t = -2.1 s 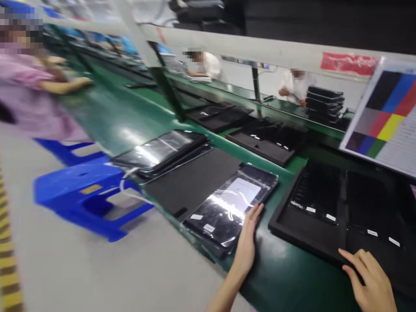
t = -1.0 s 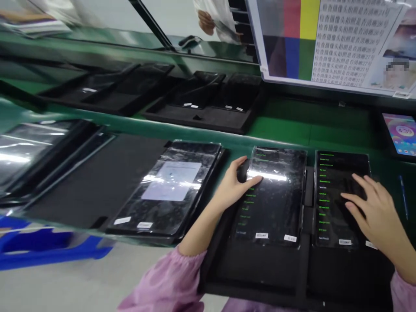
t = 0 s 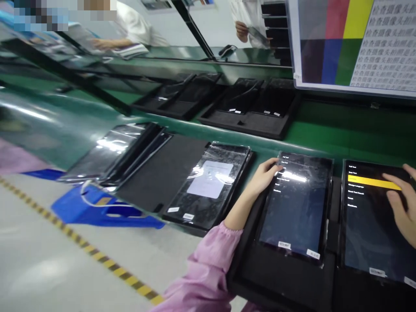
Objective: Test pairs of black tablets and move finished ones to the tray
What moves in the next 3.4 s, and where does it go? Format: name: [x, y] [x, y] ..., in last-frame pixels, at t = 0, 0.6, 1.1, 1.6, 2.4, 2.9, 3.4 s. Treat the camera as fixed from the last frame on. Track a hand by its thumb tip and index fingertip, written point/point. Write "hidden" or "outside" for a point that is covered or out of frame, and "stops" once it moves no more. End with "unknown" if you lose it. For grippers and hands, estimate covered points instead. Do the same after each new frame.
left hand: [281, 166]/[283, 164] [277, 160]/[283, 163] [274, 161]/[284, 164] [312, 161]/[312, 149] [330, 170]/[334, 155] [268, 180]/[263, 165] [271, 190]/[264, 171]
right hand: [389, 192]/[382, 178] [415, 189]/[409, 179] unknown

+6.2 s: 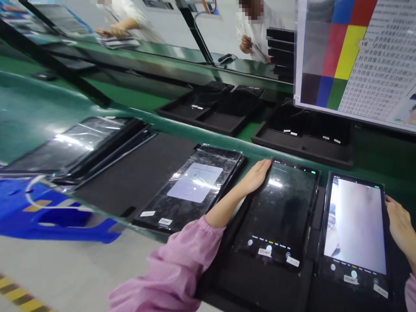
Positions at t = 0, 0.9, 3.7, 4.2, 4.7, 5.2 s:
black foam tray: [312, 256] [309, 284] hidden [379, 158] stops
black tablet: [278, 214] [251, 263] hidden [360, 150] stops
black tablet: [356, 236] [365, 283] hidden [400, 159] stops
black foam tray: [306, 134] [306, 134] [344, 179] [323, 226] [311, 253] [311, 253]
black tablet: [294, 120] [294, 120] [302, 129] [291, 181] [285, 210] [285, 210]
black tablet: [333, 127] [333, 127] [394, 155] [370, 199] [359, 221] [359, 221]
left hand: [272, 159]/[276, 166] [244, 227]/[248, 201] unknown
right hand: [389, 201]/[379, 199] [409, 254]/[395, 246] outside unknown

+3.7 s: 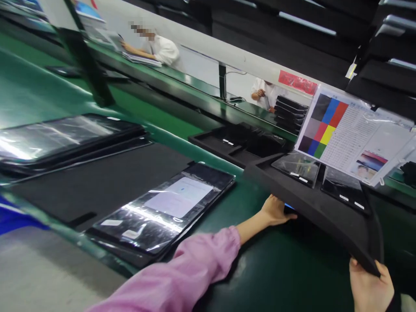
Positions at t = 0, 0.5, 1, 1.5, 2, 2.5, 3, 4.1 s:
black foam tray: [318, 199] [301, 244] [285, 286] stops
black tablet: [298, 167] [281, 205] [266, 238] stops
black tablet: [344, 188] [336, 225] [329, 255] stops

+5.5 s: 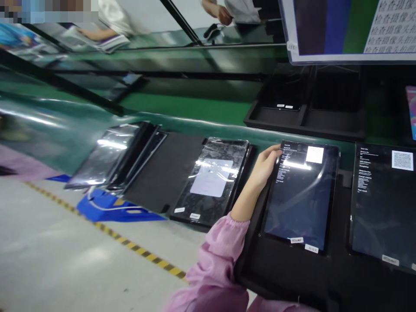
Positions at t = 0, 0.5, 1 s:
left hand: [281, 151]/[286, 149] [285, 146]/[283, 136] [336, 153]/[337, 131]

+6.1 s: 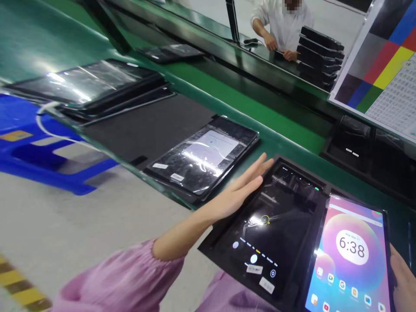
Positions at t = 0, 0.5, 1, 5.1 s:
black foam tray: [306, 251] [378, 163] stops
black tablet: [376, 195] [395, 168] stops
left hand: [262, 177]/[267, 155] [250, 284]/[294, 215] [245, 294]/[283, 225] [321, 174]/[325, 163]

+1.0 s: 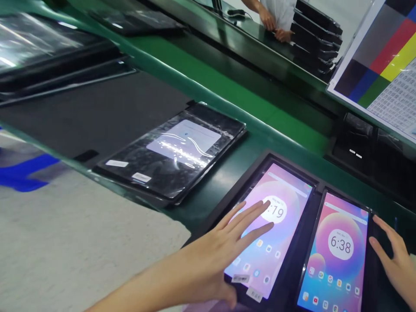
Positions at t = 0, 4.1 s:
left hand: [230, 303]/[273, 228] [314, 172]/[319, 159]
right hand: [372, 233]/[374, 218] [363, 197]/[362, 188]

